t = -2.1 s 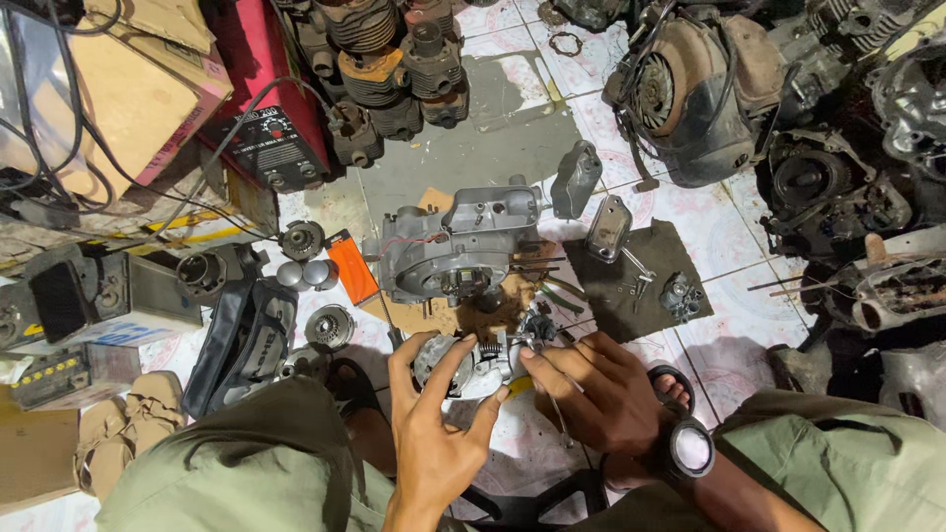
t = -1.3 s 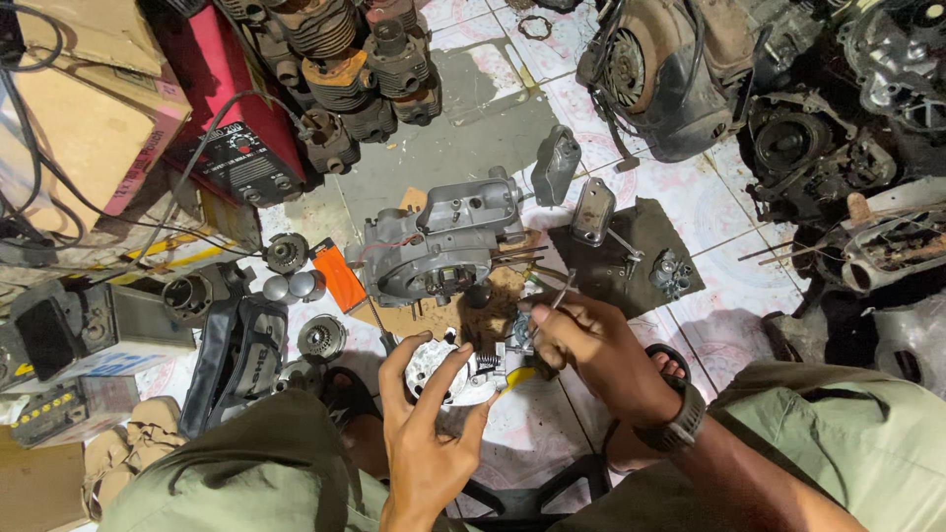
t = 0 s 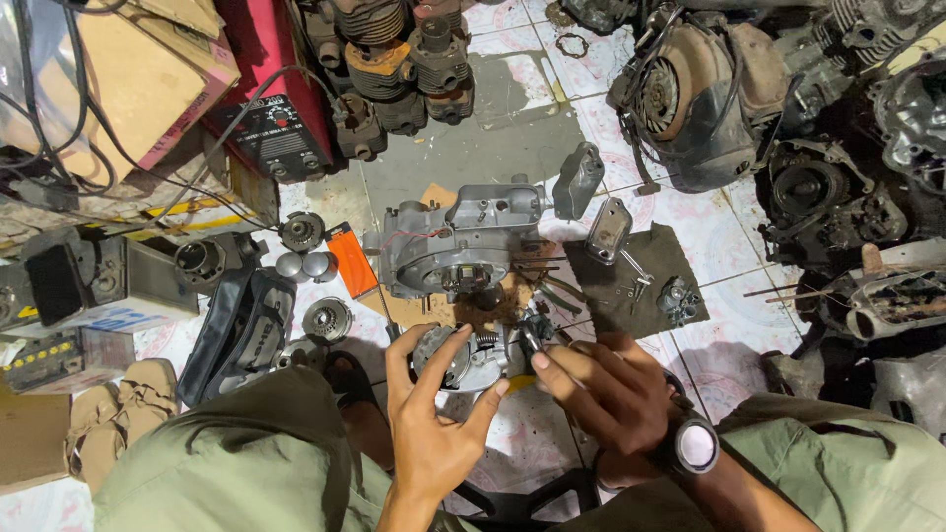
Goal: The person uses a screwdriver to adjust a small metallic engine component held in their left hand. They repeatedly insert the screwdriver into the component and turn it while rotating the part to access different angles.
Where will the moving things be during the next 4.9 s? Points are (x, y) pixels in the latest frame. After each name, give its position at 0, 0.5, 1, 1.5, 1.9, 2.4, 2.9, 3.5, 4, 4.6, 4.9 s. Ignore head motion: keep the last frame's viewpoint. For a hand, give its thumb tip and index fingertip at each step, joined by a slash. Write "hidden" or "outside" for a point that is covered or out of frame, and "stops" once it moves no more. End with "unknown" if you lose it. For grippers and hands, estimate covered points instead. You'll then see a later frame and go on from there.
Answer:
small silver engine part with spring: (458, 359) (468, 357) (484, 362) (486, 358) (473, 356) (463, 356) (465, 358) (466, 359) (479, 361) (490, 361) (479, 355)
metal socket driver tool: (553, 378) (570, 382) (590, 325) (605, 316) (597, 356) (579, 371) (564, 383) (552, 383) (593, 343) (595, 315) (607, 338)
left hand: (497, 381)/(467, 330) (504, 381)/(476, 332) (507, 386)/(501, 342) (509, 384)/(502, 340) (509, 380)/(486, 330) (501, 377)/(473, 330) (503, 379)/(474, 330) (503, 382)/(473, 330) (503, 390)/(493, 339) (503, 388)/(505, 342) (507, 380)/(491, 333)
right hand: (542, 379)/(540, 359) (552, 378)/(549, 355) (583, 356)/(575, 326) (613, 303)/(593, 332) (589, 363)/(576, 339) (572, 366)/(558, 346) (552, 380)/(542, 361) (558, 392)/(531, 359) (584, 347)/(581, 337) (582, 318)/(601, 353) (611, 342)/(600, 325)

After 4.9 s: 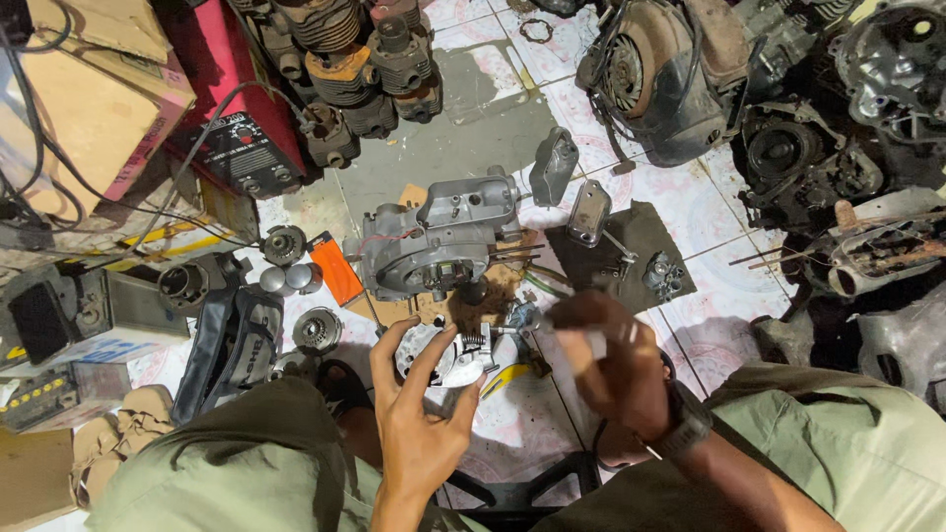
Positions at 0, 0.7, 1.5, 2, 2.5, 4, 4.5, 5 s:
metal socket driver tool: (569, 325) (533, 375) (566, 299) (542, 377) (537, 377) (534, 378) (540, 375) (560, 305)
left hand: (475, 376)/(453, 332) (465, 379)/(444, 333) (477, 386)/(468, 339) (476, 377)/(450, 329) (471, 382)/(453, 334) (470, 380)/(447, 334) (470, 381)/(451, 336) (479, 389)/(475, 345)
right hand: (574, 328)/(561, 313) (506, 370)/(510, 350) (567, 290)/(551, 320) (516, 375)/(518, 356) (513, 376)/(510, 355) (514, 390)/(511, 365) (513, 367)/(516, 350) (552, 314)/(538, 307)

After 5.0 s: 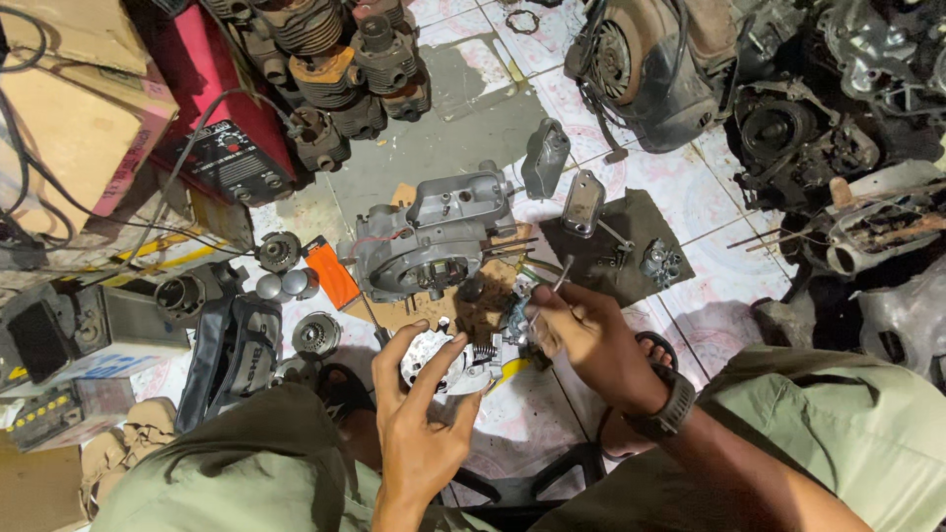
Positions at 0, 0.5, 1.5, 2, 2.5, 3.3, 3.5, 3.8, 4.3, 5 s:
metal socket driver tool: (550, 299) (556, 340) (543, 336) (556, 296) (546, 367) (541, 361) (548, 320) (554, 300) (561, 316) (517, 375)
left hand: (471, 387)/(463, 343) (471, 376)/(446, 333) (464, 385)/(448, 338) (471, 385)/(463, 341) (468, 378)/(441, 332) (463, 384)/(443, 339) (472, 385)/(453, 340) (471, 389)/(465, 343) (471, 380)/(452, 337) (462, 380)/(437, 333)
right hand: (542, 308)/(529, 301) (554, 340)/(547, 334) (529, 335)/(531, 329) (550, 288)/(525, 296) (531, 360)/(530, 344) (522, 358)/(519, 338) (543, 326)/(533, 325) (542, 302)/(529, 321) (577, 313)/(556, 305) (503, 386)/(498, 360)

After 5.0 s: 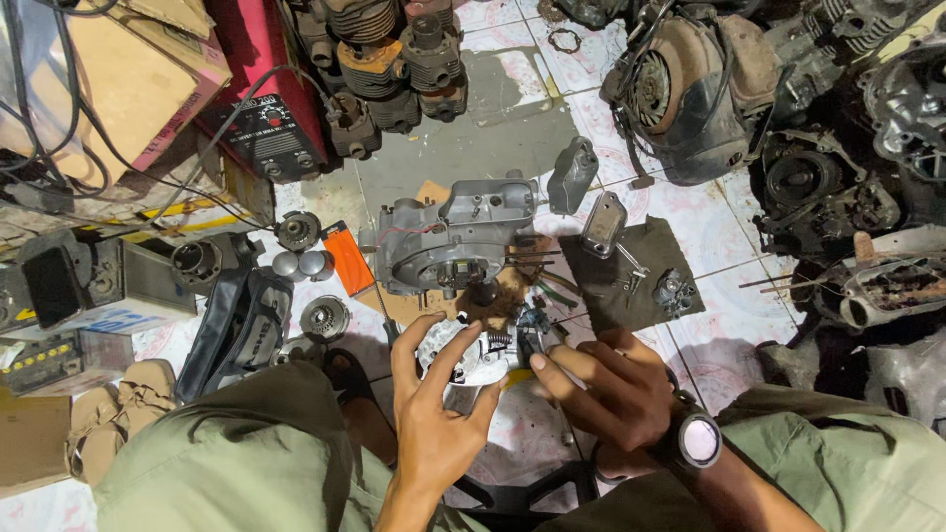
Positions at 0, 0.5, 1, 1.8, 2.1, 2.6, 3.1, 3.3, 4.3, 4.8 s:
metal socket driver tool: (554, 377) (586, 329) (589, 305) (570, 381) (558, 382) (544, 386) (579, 345) (589, 323) (579, 312) (564, 376)
left hand: (492, 377)/(476, 327) (496, 382)/(491, 335) (500, 384)/(496, 336) (501, 375)/(482, 326) (496, 374)/(478, 325) (495, 374)/(474, 326) (502, 382)/(489, 333) (501, 381)/(492, 333) (493, 382)/(485, 332) (493, 377)/(473, 325)
right hand: (538, 386)/(538, 359) (583, 331)/(575, 327) (590, 297)/(579, 334) (543, 382)/(552, 355) (538, 384)/(538, 357) (530, 384)/(529, 357) (566, 344)/(571, 338) (581, 326)/(569, 323) (601, 294)/(574, 308) (539, 378)/(547, 351)

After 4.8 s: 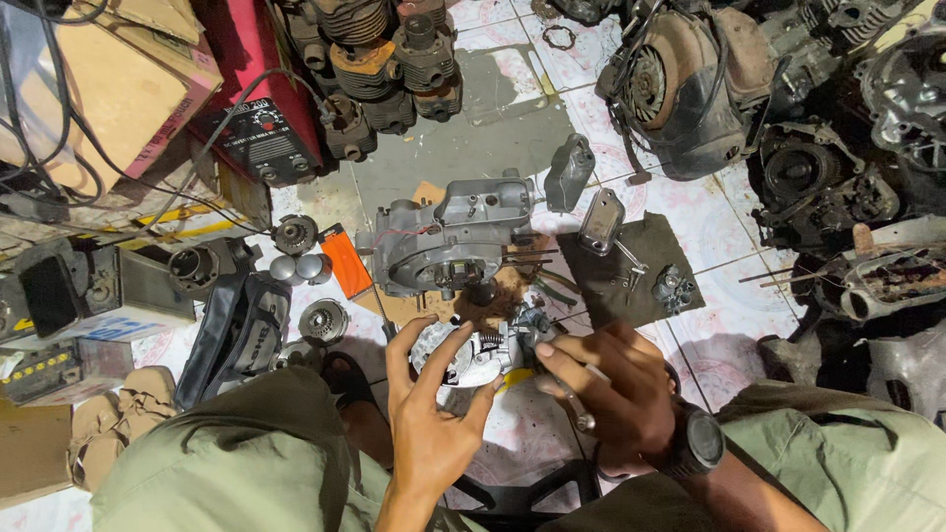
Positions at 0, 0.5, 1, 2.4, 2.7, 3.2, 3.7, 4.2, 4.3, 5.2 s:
small silver engine part with spring: (460, 353) (463, 353) (477, 360) (457, 353) (458, 355) (471, 358) (481, 360) (468, 356) stops
metal socket driver tool: (562, 377) (555, 378) (576, 313) (561, 380) (553, 380) (582, 343) (591, 311) (579, 311) (580, 313) (565, 388)
left hand: (491, 379)/(469, 326) (487, 382)/(473, 328) (498, 388)/(493, 340) (493, 377)/(463, 325) (492, 376)/(463, 326) (495, 385)/(482, 332) (501, 388)/(497, 342) (494, 381)/(479, 333) (495, 378)/(477, 331) (496, 378)/(471, 328)
right hand: (537, 379)/(544, 351) (531, 376)/(539, 352) (585, 315)/(570, 316) (545, 372)/(536, 358) (539, 384)/(532, 359) (570, 342)/(558, 332) (584, 297)/(569, 343) (579, 319)/(565, 307) (593, 304)/(568, 317) (549, 387)/(546, 366)

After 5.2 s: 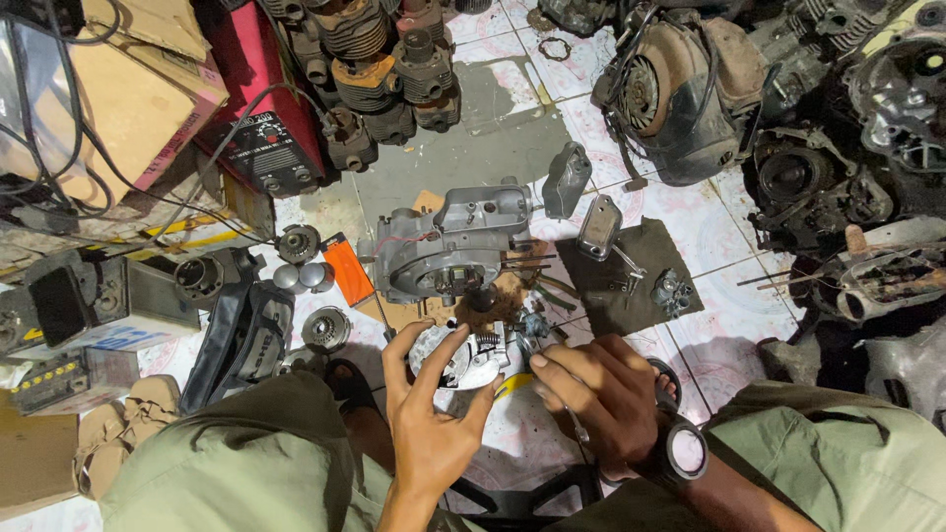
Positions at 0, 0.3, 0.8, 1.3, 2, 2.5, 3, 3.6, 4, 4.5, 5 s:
metal socket driver tool: (556, 384) (555, 383) (579, 336) (573, 311) (566, 378) (541, 382) (577, 328) (582, 305) (572, 369) (552, 378) (575, 356)
left hand: (491, 377)/(465, 329) (489, 380)/(469, 333) (493, 383)/(477, 338) (493, 388)/(489, 343) (489, 379)/(473, 333) (485, 379)/(465, 331) (491, 385)/(479, 336) (498, 383)/(485, 338) (491, 381)/(473, 331) (491, 377)/(469, 330) (490, 386)/(478, 337)
right hand: (541, 384)/(537, 364) (539, 389)/(536, 360) (573, 339)/(571, 322) (573, 304)/(550, 320) (544, 370)/(550, 352) (534, 388)/(528, 367) (573, 330)/(566, 321) (579, 294)/(569, 329) (563, 373)/(550, 347) (533, 379)/(535, 357) (558, 352)/(556, 341)

